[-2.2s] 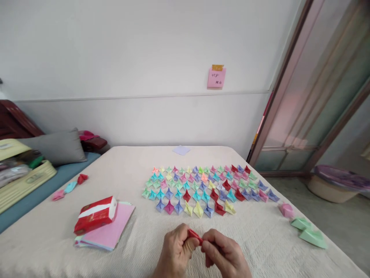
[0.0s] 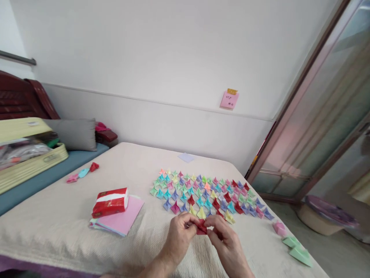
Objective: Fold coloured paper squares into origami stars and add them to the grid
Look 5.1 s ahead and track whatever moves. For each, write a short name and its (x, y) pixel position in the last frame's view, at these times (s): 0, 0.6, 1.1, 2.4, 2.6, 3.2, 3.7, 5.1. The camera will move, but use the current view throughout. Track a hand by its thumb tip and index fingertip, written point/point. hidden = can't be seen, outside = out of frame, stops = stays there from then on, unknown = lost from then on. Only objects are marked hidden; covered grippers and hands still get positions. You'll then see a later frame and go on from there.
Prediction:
red origami piece: (201, 227) (200, 226) (202, 228) (195, 239) (193, 236) (191, 239) (234, 216) (240, 222)
left hand: (198, 226)/(205, 226) (200, 224)/(204, 226) (195, 222)/(197, 218) (193, 232)/(195, 225) (193, 229)/(194, 222) (196, 230)/(194, 227) (198, 220)/(194, 219) (192, 223)/(194, 224)
right hand: (208, 229)/(204, 230) (208, 228)/(203, 232) (217, 227)/(217, 235) (208, 241)/(205, 249) (208, 244)/(202, 249) (202, 249)/(200, 257) (245, 223)/(241, 228) (248, 240)/(249, 233)

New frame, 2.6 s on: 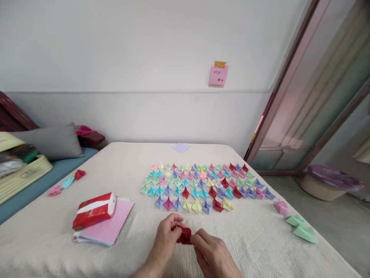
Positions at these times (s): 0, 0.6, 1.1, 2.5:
red origami piece: (184, 235) (183, 238) (227, 206) (238, 207)
left hand: (181, 229)/(183, 221) (185, 229)/(184, 225) (184, 220)/(183, 218) (178, 224)/(181, 224)
right hand: (199, 243)/(192, 250) (192, 251)/(190, 259) (238, 215)/(234, 220) (247, 226)/(247, 218)

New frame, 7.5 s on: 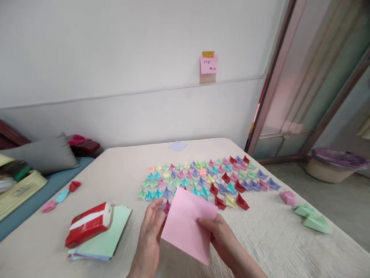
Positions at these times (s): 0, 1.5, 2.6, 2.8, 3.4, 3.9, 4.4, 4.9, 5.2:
pink paper square: (190, 224) (180, 221) (181, 230) (183, 229) (187, 216) (182, 217) (182, 223) (180, 215) (182, 217)
left hand: (161, 209)/(163, 199) (168, 215)/(171, 207) (173, 226)/(175, 211) (174, 225)/(176, 212) (178, 224)/(179, 212) (175, 218)/(179, 215) (176, 222)/(179, 219) (182, 225)/(188, 222) (187, 229)/(189, 222)
right hand: (199, 219)/(194, 213) (196, 223)/(196, 229) (204, 238)/(192, 227) (197, 235)/(192, 226) (199, 220)/(202, 207) (192, 228)/(193, 212) (194, 236)/(190, 229) (195, 219)/(200, 230) (195, 219)/(203, 230)

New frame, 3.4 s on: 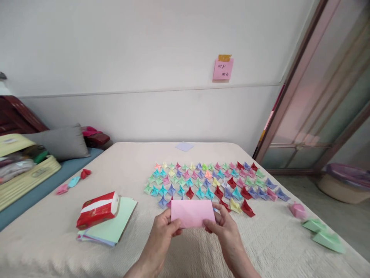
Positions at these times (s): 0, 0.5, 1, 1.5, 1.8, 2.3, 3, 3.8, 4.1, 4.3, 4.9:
pink paper square: (193, 213) (188, 213) (188, 218) (187, 211) (188, 213) (193, 222) (196, 237) (191, 217) (196, 225) (197, 221) (195, 222)
left hand: (185, 218)/(185, 208) (182, 213)/(185, 211) (183, 217)/(185, 214) (188, 220)/(193, 219) (193, 224)/(195, 219) (188, 221)/(190, 214) (190, 235)/(198, 225) (189, 230)/(195, 231) (188, 233)/(190, 222) (188, 231)/(184, 210) (191, 229)/(192, 234)
right hand: (204, 218)/(207, 206) (197, 225)/(198, 210) (200, 232)/(196, 225) (201, 216)/(204, 227) (201, 216)/(208, 229) (194, 234)/(190, 225) (204, 221)/(203, 222) (202, 226)/(202, 232) (202, 227)/(207, 232) (200, 226)/(200, 213) (205, 228)/(208, 211)

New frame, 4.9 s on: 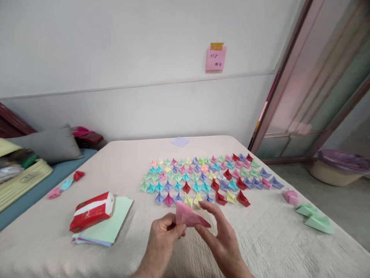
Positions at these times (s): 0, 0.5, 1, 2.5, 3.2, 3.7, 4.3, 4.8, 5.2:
pink paper square: (190, 217) (192, 225) (193, 226) (190, 229) (190, 228) (187, 225) (187, 230) (188, 229) (189, 224)
left hand: (186, 225)/(187, 229) (186, 227)/(188, 222) (188, 226)/(189, 223) (187, 222)/(191, 220) (187, 233)/(192, 223) (184, 227)/(188, 216) (188, 227)/(191, 223) (189, 231)/(185, 232) (191, 232)/(190, 235)
right hand: (200, 223)/(202, 206) (207, 226)/(202, 223) (206, 227)/(201, 228) (193, 228)/(194, 233) (201, 234)/(196, 231) (196, 230)/(195, 233) (193, 234)/(193, 238) (193, 235)/(195, 238) (193, 232)/(196, 235)

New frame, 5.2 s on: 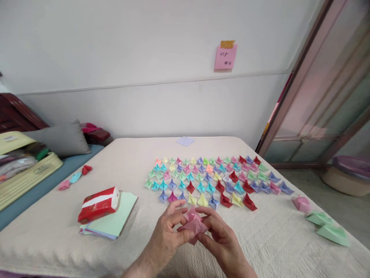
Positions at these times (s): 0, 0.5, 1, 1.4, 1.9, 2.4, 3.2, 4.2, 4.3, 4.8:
pink paper square: (194, 223) (195, 222) (195, 226) (194, 231) (198, 224) (197, 224) (196, 226) (196, 223) (196, 223) (193, 220)
left hand: (196, 232)/(194, 235) (191, 234)/(196, 232) (195, 230)/(192, 232) (196, 231)/(190, 207) (191, 228)/(188, 222) (194, 231)/(192, 211) (192, 232)/(199, 227) (188, 225)/(196, 222) (185, 227)/(194, 227) (191, 231)/(187, 233)
right hand: (197, 232)/(200, 235) (203, 231)/(198, 227) (199, 232)/(201, 238) (196, 228)/(197, 228) (201, 222)/(202, 215) (202, 224)/(204, 207) (203, 227)/(198, 213) (203, 225)/(199, 223) (205, 229)/(201, 228) (203, 233)/(196, 231)

